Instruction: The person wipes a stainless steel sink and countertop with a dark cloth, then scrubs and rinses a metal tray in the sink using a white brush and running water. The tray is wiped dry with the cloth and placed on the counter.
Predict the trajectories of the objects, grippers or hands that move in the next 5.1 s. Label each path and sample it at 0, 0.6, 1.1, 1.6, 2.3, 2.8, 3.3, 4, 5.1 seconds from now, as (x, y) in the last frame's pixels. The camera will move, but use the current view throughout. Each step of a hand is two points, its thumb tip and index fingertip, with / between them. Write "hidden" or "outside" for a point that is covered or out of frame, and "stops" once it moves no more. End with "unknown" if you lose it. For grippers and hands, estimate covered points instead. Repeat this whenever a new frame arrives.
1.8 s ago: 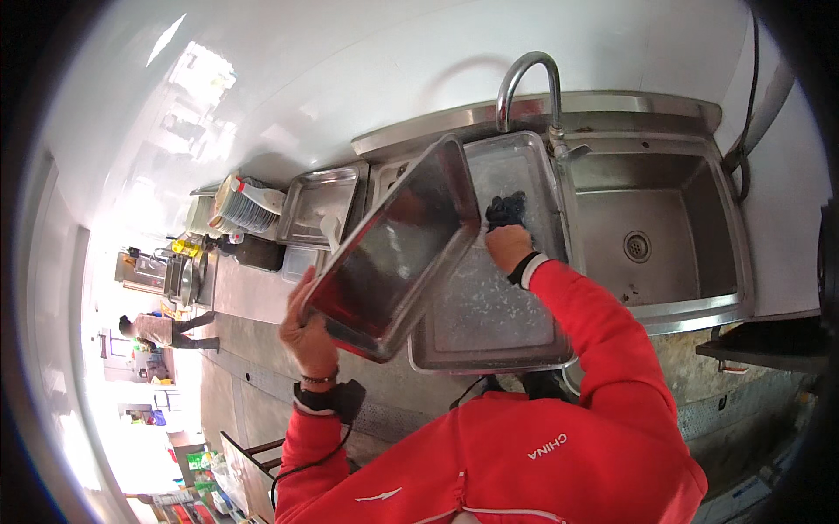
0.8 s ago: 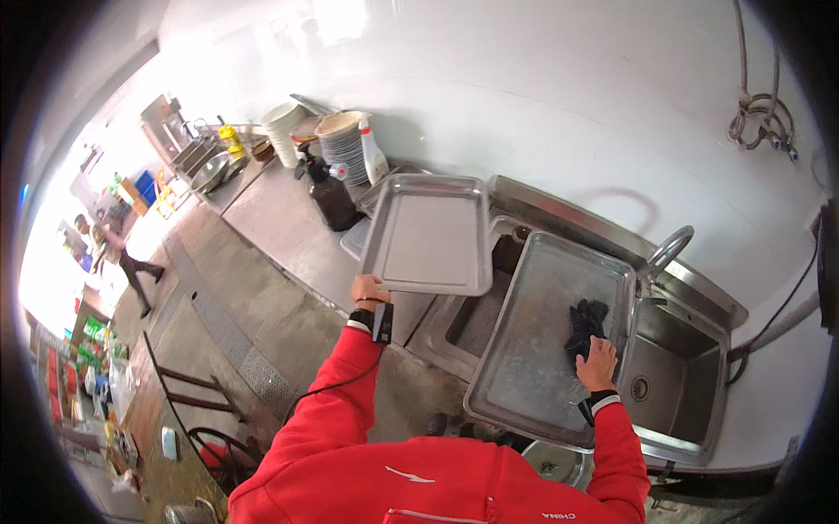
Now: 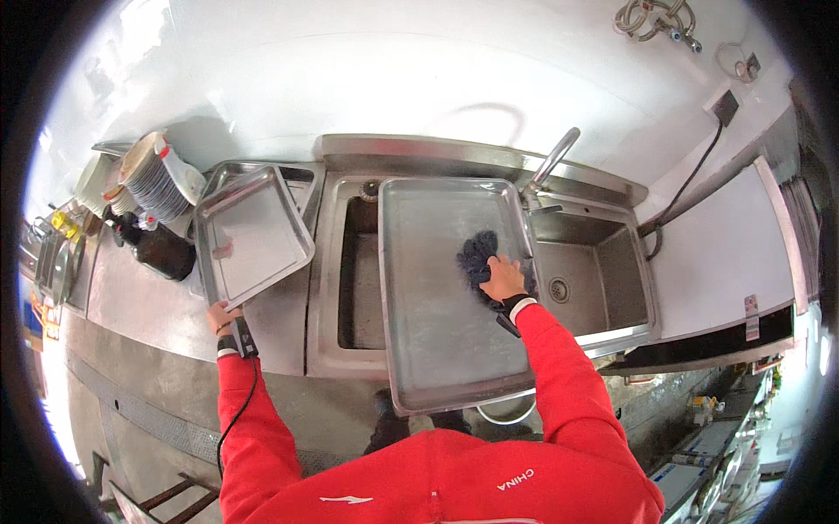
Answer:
dark cloth: (481, 262) (485, 242) (438, 206) (429, 213) (412, 256) (409, 304) (417, 343) (468, 341) (492, 260)
left hand: (237, 308)/(223, 304) (351, 359)/(350, 356) (400, 381)/(394, 365) (405, 380)/(398, 361) (395, 361)/(389, 350) (380, 350)/(373, 341) (370, 350)/(365, 342) (367, 352)/(359, 345) (381, 370)/(376, 362)
right hand: (483, 284)/(492, 263) (486, 231)/(497, 225) (429, 190)/(447, 181) (399, 221)/(408, 204) (406, 293)/(400, 279) (404, 351)/(397, 338) (436, 389)/(415, 380) (509, 364)/(499, 356) (519, 239)/(515, 236)

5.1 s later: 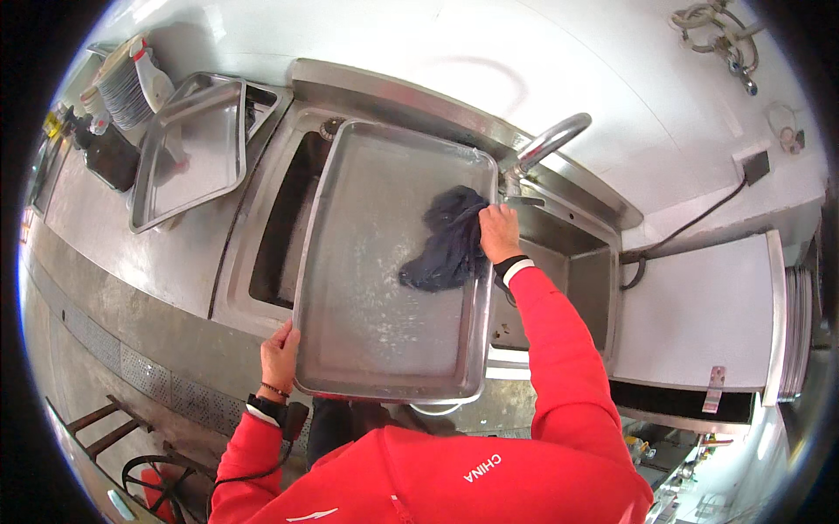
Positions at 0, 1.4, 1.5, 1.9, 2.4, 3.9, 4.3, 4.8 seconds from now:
dark cloth: (450, 240) (394, 180) (394, 181) (400, 200) (442, 237) (397, 243) (428, 251) (423, 243)
left hand: (295, 332)/(293, 321) (306, 340)/(306, 326) (307, 338)/(307, 323) (304, 328)/(301, 316) (356, 273)/(335, 226) (406, 240)/(414, 244) (441, 280)/(447, 249) (411, 262)/(411, 236)
right hand: (486, 225)/(484, 220) (354, 158)/(361, 147) (354, 178)/(356, 160) (396, 218)/(390, 175) (449, 214)/(443, 195) (432, 290)/(435, 233) (446, 252)/(417, 208) (430, 253)/(431, 228)

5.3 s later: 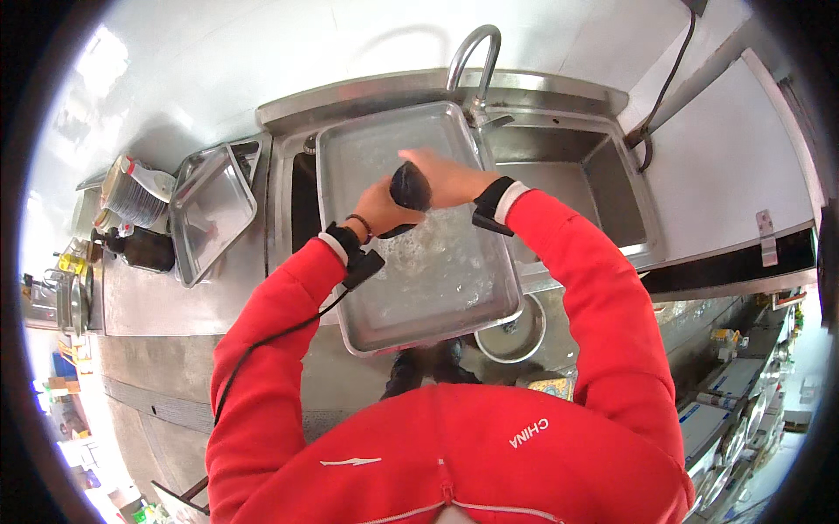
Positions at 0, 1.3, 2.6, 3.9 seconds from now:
dark cloth: (409, 191) (415, 202) (418, 205) (349, 249)
left hand: (417, 215)/(406, 184) (416, 223)/(401, 186) (422, 229)/(413, 198) (344, 267)/(326, 260)
right hand: (422, 197)/(403, 157) (420, 203)/(413, 181) (426, 206)/(413, 189) (487, 244)/(497, 245)

